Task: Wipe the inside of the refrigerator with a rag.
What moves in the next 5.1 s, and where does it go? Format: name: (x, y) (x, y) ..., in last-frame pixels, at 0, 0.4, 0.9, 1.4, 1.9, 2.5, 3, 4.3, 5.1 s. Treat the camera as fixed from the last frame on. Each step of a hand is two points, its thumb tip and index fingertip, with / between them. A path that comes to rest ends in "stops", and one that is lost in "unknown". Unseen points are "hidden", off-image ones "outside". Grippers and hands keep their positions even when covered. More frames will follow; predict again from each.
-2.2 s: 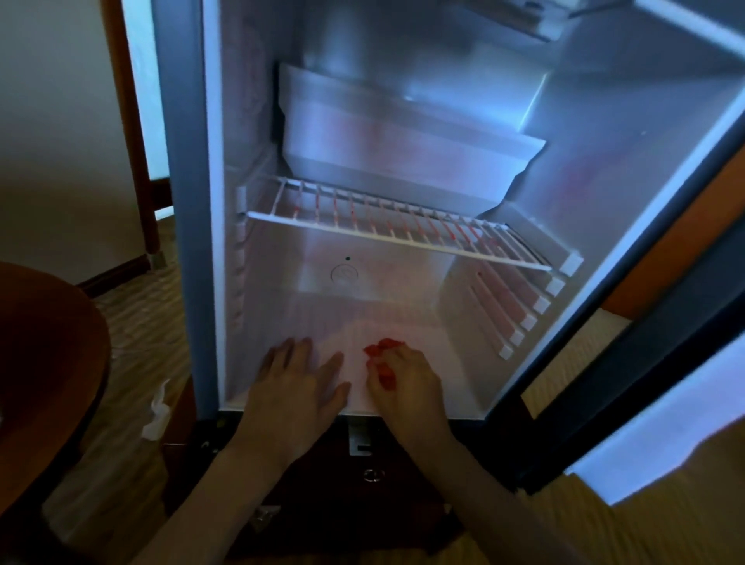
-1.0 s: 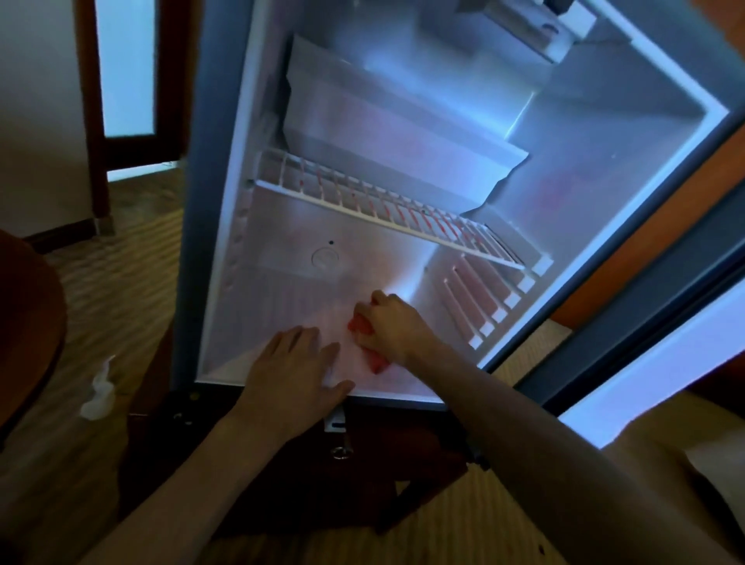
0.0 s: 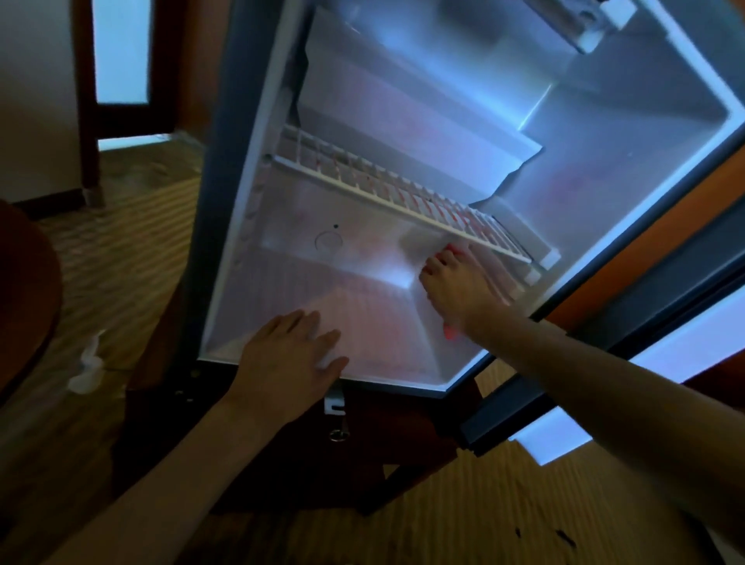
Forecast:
red rag: (449, 291) (461, 317) (475, 325) (447, 307) (460, 310) (482, 322) (490, 334) (471, 317) (475, 229)
left hand: (337, 369)/(324, 352) (334, 370)/(326, 346) (343, 362)/(326, 347) (337, 361)/(324, 346) (339, 362)/(324, 349) (345, 349)/(324, 350) (336, 363)/(324, 349) (336, 361)/(324, 356) (388, 316)/(388, 301)
right hand: (441, 311)/(434, 282) (453, 328)/(445, 300) (470, 340)/(464, 331) (438, 300)/(444, 288) (439, 297)/(444, 284) (455, 301)/(461, 295) (475, 312)/(472, 303) (456, 299)/(451, 283) (463, 195)/(455, 195)

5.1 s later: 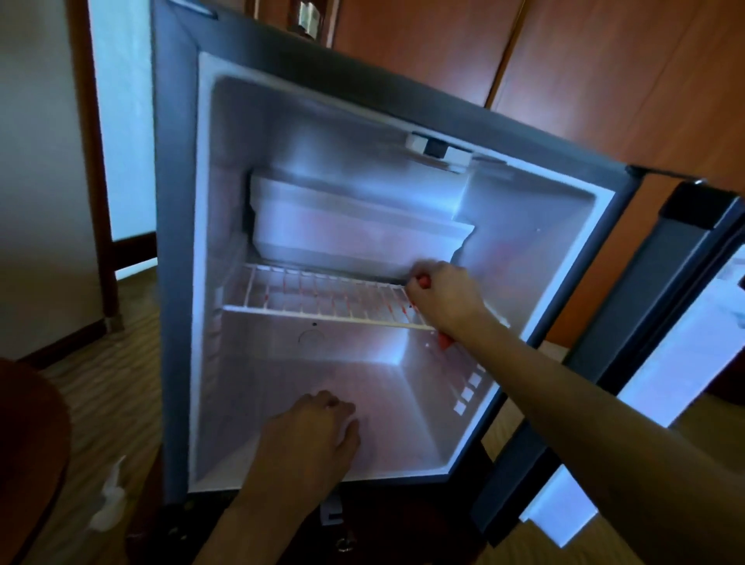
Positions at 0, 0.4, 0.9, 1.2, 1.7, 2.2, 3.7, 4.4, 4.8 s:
red rag: (433, 309) (453, 339) (407, 293) (417, 359) (399, 340) (403, 343) (404, 355) (389, 293) (387, 304)
left hand: (360, 415)/(362, 397) (351, 341)/(344, 305) (363, 319)/(315, 268) (362, 317)/(314, 267) (366, 316)/(317, 262) (361, 317)/(314, 264) (359, 316)/(317, 257) (359, 316)/(310, 261) (358, 317)/(310, 262)
right hand: (414, 282)/(409, 281) (423, 313)/(425, 308) (395, 285)/(391, 294) (404, 306)/(394, 306) (396, 305)/(393, 298) (394, 275)/(390, 288) (398, 296)/(395, 297) (375, 288)/(365, 277) (370, 295)/(363, 296)

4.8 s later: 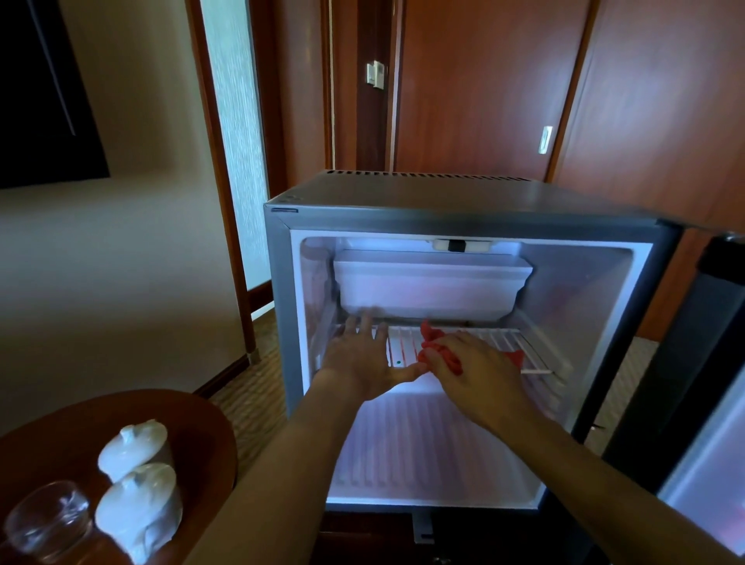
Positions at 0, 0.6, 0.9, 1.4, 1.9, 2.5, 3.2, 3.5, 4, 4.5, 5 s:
red rag: (448, 353) (447, 350) (436, 335) (436, 332) (429, 342) (423, 336) (419, 339) (425, 348) (417, 332) (421, 341) (455, 345)
left hand: (423, 367)/(383, 319) (425, 371)/(383, 319) (422, 372)/(383, 320) (423, 369)/(385, 319) (424, 371)/(385, 320) (426, 374)/(388, 319) (420, 372)/(383, 321) (417, 374)/(383, 319) (418, 371)/(385, 318) (419, 369)/(384, 321) (449, 368)/(441, 307)
right hand: (431, 348)/(428, 345) (428, 346)/(424, 343) (425, 332)/(420, 335) (423, 327)/(419, 326) (420, 333)/(408, 328) (406, 331)/(404, 327) (402, 332)/(400, 331) (407, 349)/(400, 345) (398, 326)/(397, 323) (402, 331)/(398, 338) (488, 337)/(478, 317)

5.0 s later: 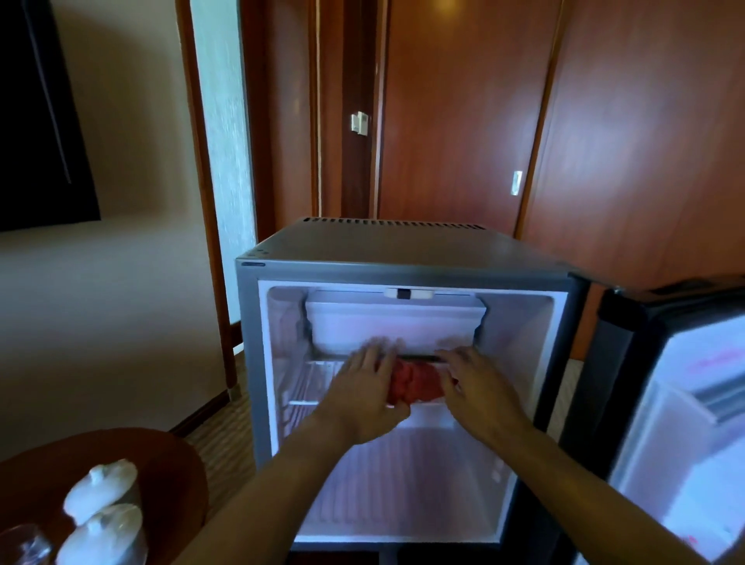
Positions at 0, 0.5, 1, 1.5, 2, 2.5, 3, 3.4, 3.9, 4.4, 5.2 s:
red rag: (413, 381) (407, 383) (343, 370) (345, 390) (348, 360) (346, 367) (344, 379) (346, 360) (341, 378) (349, 359) (348, 362)
left hand: (407, 403)/(401, 345) (392, 390)/(401, 372) (373, 379)/(366, 370) (356, 395)/(362, 397) (359, 364)/(357, 358) (355, 366)/(356, 369) (356, 384)/(355, 386) (357, 359)/(353, 355) (356, 385)/(356, 388) (357, 362)/(356, 354) (360, 363)/(359, 346)
right hand: (443, 373)/(435, 354) (437, 383)/(440, 368) (420, 383)/(422, 359) (423, 384)/(422, 360) (424, 383)/(424, 357) (424, 385)/(425, 361) (424, 384)/(424, 361) (426, 384)/(424, 363) (424, 385)/(424, 363) (426, 384)/(425, 363) (428, 387)/(427, 369)

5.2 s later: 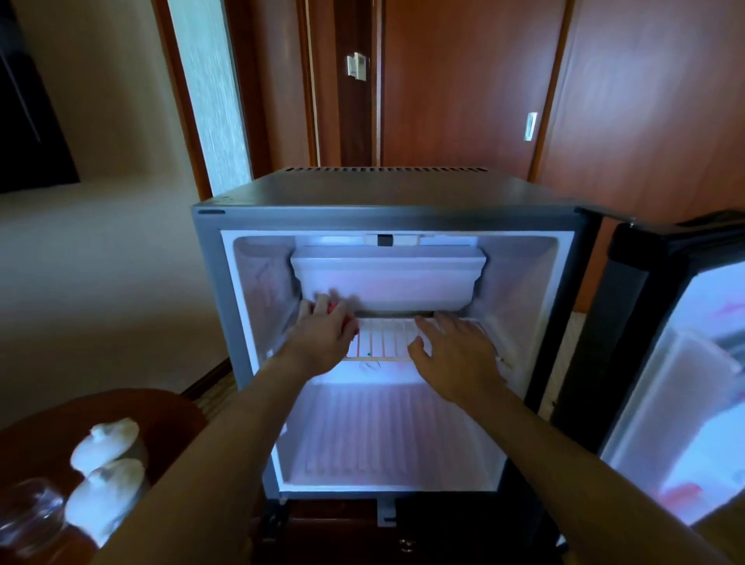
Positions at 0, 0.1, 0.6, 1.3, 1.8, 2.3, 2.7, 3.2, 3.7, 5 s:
red rag: (339, 319) (338, 325) (338, 318) (341, 333) (337, 340) (343, 323) (337, 345) (338, 328) (340, 326) (344, 343)
left hand: (350, 320)/(351, 302) (349, 330)/(349, 323) (346, 317)/(348, 318) (341, 322)/(339, 314) (348, 335)/(340, 346) (349, 311)/(348, 309) (348, 334)/(339, 344) (350, 327)/(344, 327) (351, 319)/(342, 315) (353, 343)/(345, 349)

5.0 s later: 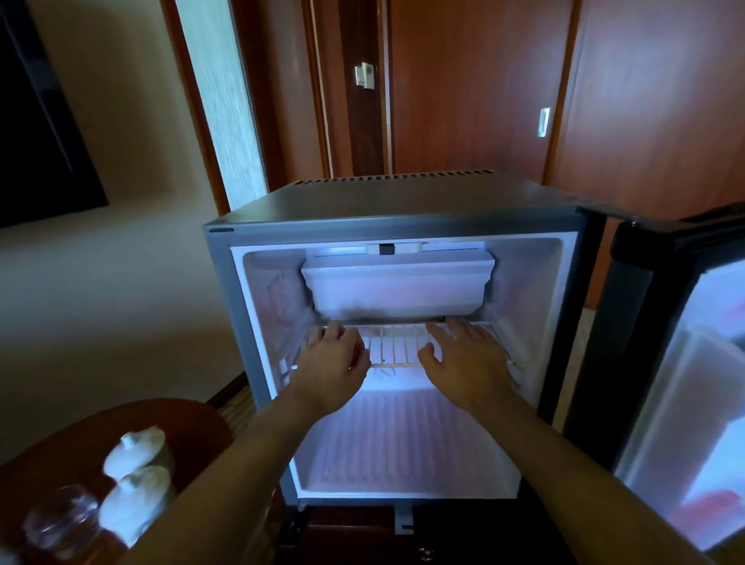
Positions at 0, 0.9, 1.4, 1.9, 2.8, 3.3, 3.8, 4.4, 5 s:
red rag: (354, 351) (356, 350) (400, 331) (374, 342) (386, 346) (411, 338) (453, 334) (448, 324) (416, 294)
left hand: (363, 350)/(356, 356) (366, 343)/(358, 348) (423, 333)/(413, 327) (377, 392)/(342, 333) (376, 363)/(364, 327) (372, 366)/(363, 328) (371, 364)/(360, 323) (373, 365)/(361, 327) (373, 366)/(364, 328)
right hand: (434, 347)/(435, 330) (432, 346)/(433, 326) (440, 340)/(436, 315) (362, 343)/(368, 337) (377, 346)/(372, 344) (404, 339)/(399, 346) (445, 330)/(444, 333) (439, 326)/(448, 314) (416, 313)/(412, 289)

